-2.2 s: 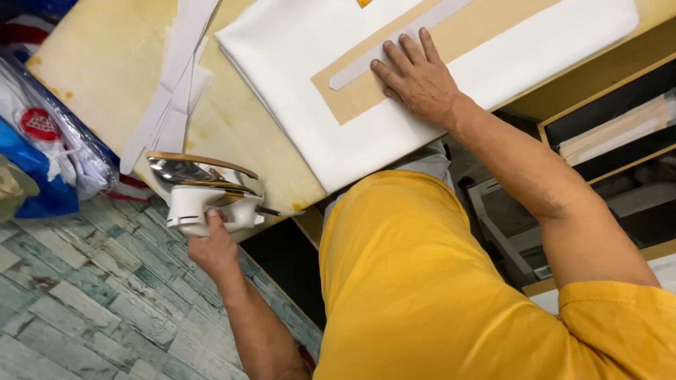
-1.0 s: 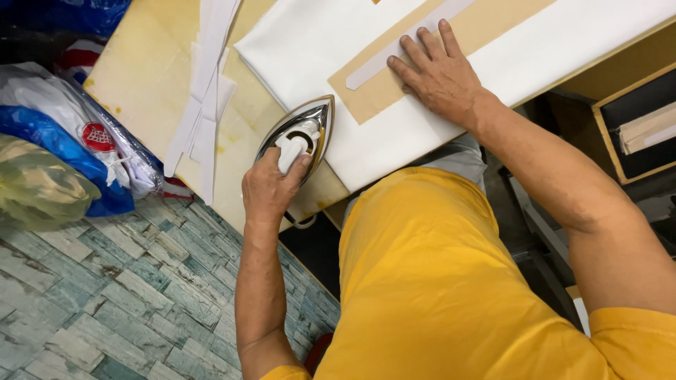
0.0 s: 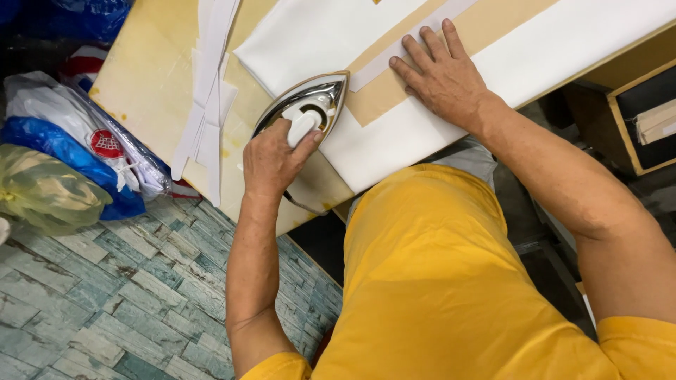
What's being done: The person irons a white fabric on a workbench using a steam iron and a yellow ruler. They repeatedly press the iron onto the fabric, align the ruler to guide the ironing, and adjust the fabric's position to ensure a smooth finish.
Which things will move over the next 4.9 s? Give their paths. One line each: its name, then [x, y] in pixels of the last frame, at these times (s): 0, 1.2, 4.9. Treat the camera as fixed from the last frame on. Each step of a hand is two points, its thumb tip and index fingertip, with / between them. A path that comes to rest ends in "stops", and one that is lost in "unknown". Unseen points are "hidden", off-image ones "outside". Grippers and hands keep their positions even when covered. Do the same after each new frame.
white and chrome steam iron: [301, 120] [330, 97] [358, 80]
left hand: [318, 134]/[284, 145] [347, 117]/[313, 120] [368, 102]/[332, 105]
right hand: [407, 88]/[394, 58] [408, 84]/[397, 50] outside

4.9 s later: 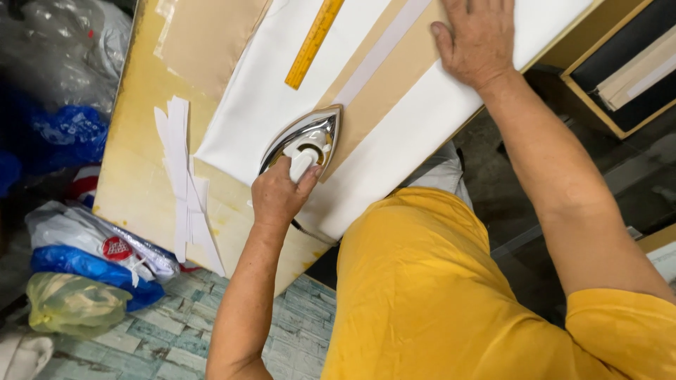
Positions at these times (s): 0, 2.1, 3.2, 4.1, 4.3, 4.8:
white and chrome steam iron: [303, 153] [312, 138] [314, 137] [327, 116] [331, 109] [330, 110]
left hand: [317, 169]/[287, 179] [327, 154]/[296, 165] [330, 151]/[297, 161] [345, 130]/[310, 143] [348, 127]/[312, 138] [348, 125]/[314, 137]

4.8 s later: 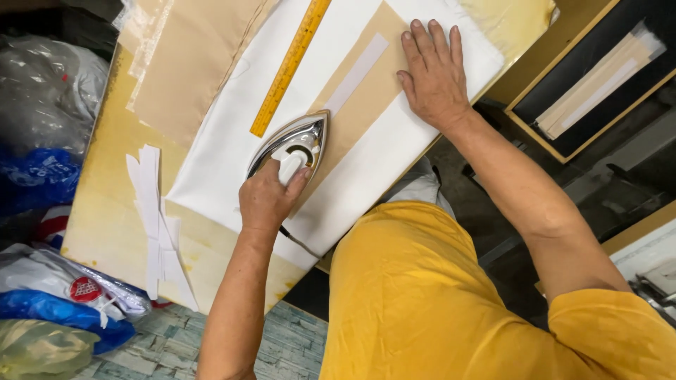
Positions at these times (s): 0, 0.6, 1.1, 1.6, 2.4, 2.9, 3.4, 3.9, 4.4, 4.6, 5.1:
white and chrome steam iron: [289, 158] [290, 160] [290, 161] [293, 162] [301, 148] [322, 127] stops
left hand: [307, 171]/[276, 182] [309, 173]/[278, 184] [313, 176]/[282, 183] [313, 176]/[284, 182] [321, 159]/[288, 169] [345, 134]/[310, 149] stops
right hand: [399, 72]/[404, 36] [431, 9]/outside outside unknown

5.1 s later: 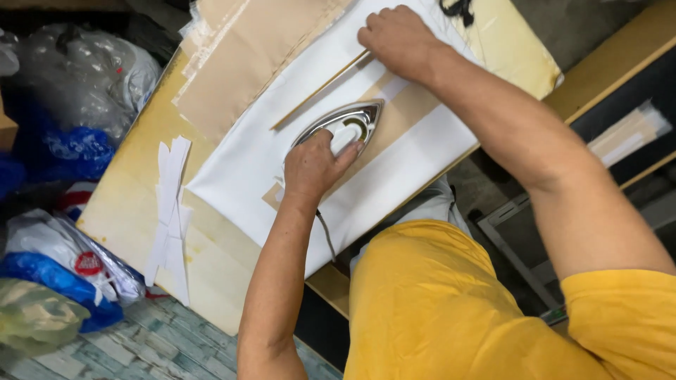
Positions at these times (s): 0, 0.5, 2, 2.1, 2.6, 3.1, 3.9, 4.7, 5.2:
white and chrome steam iron: [338, 135] [344, 137] [348, 137] [350, 133] [374, 109] [392, 96] [380, 95] [368, 101] [367, 95]
yellow ruler: [325, 87] [470, 124] [443, 135] [443, 134] [446, 131] [448, 131] [453, 126] [482, 100] [494, 80]
left hand: [358, 144]/[325, 153] [361, 144]/[332, 136] [361, 141]/[331, 151] [364, 138]/[334, 147] [390, 113]/[355, 125] [409, 98]/[373, 112] [411, 97]/[374, 96] [416, 82]/[388, 83] [416, 76]/[382, 75]
right hand: [382, 43]/[376, 41] [441, 168]/[448, 164] [425, 146]/[446, 123] [425, 146]/[446, 122] [425, 146]/[446, 122] [425, 148]/[445, 124] [428, 149]/[450, 122] [482, 117]/[501, 92] [502, 107]/[507, 79]

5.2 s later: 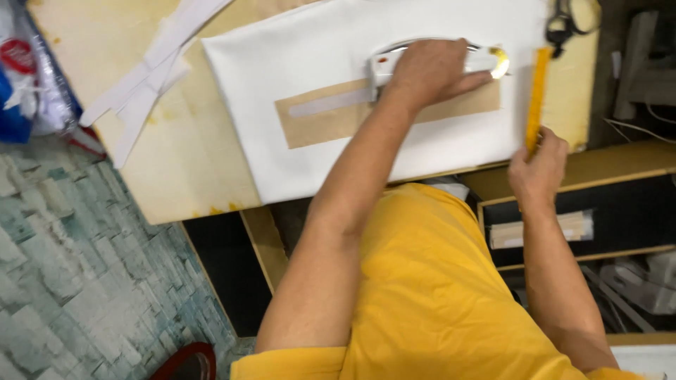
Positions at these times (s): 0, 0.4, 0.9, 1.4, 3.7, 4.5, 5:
white and chrome steam iron: [435, 66] [438, 67] [440, 65] [439, 68] [434, 66] [411, 80] [424, 79]
yellow ruler: [536, 121] [532, 113] [540, 102] [541, 102] [512, 31] [521, 28] [511, 38]
left hand: [491, 75]/[457, 58] [484, 76]/[442, 61] [479, 77]/[437, 62] [477, 77]/[436, 64] [479, 76]/[434, 75] [446, 90]/[403, 90] [469, 89]/[424, 89]
right hand: [525, 149]/[542, 128] [527, 137]/[542, 114] [533, 122]/[547, 99] [533, 123]/[549, 98] outside [564, 69]/[567, 49] [543, 76]/[554, 55]

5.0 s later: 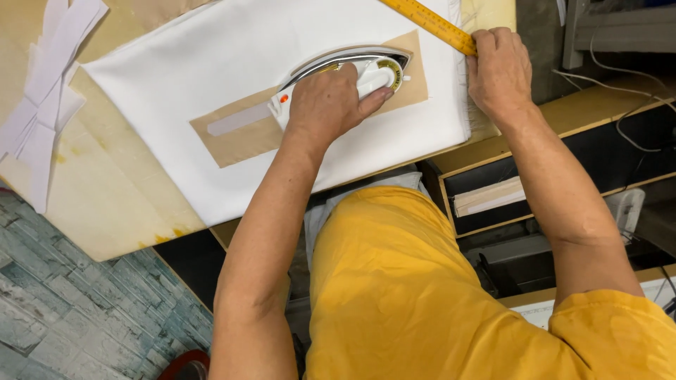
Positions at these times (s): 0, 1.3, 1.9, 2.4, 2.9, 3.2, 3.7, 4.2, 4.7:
white and chrome steam iron: [340, 84] [355, 78] [352, 79] [341, 84] [270, 124] [269, 126] [264, 128] stops
yellow ruler: [431, 21] [459, 40] [476, 37] [486, 41] [431, 58] [424, 57] [424, 57] [423, 57] [416, 46]
left hand: [387, 91]/[343, 93] [399, 84]/[354, 87] [398, 85]/[354, 86] [384, 91]/[341, 91] [290, 137]/[257, 141] [287, 139]/[254, 142] [282, 139]/[250, 144] stops
right hand: [470, 59]/[477, 35] [454, 48]/[463, 36] [474, 45]/[476, 24] [481, 51]/[481, 29] [423, 73]/[417, 54] [388, 99]/[401, 61] [393, 97]/[401, 61] [393, 98]/[400, 61] [386, 86]/[395, 47]

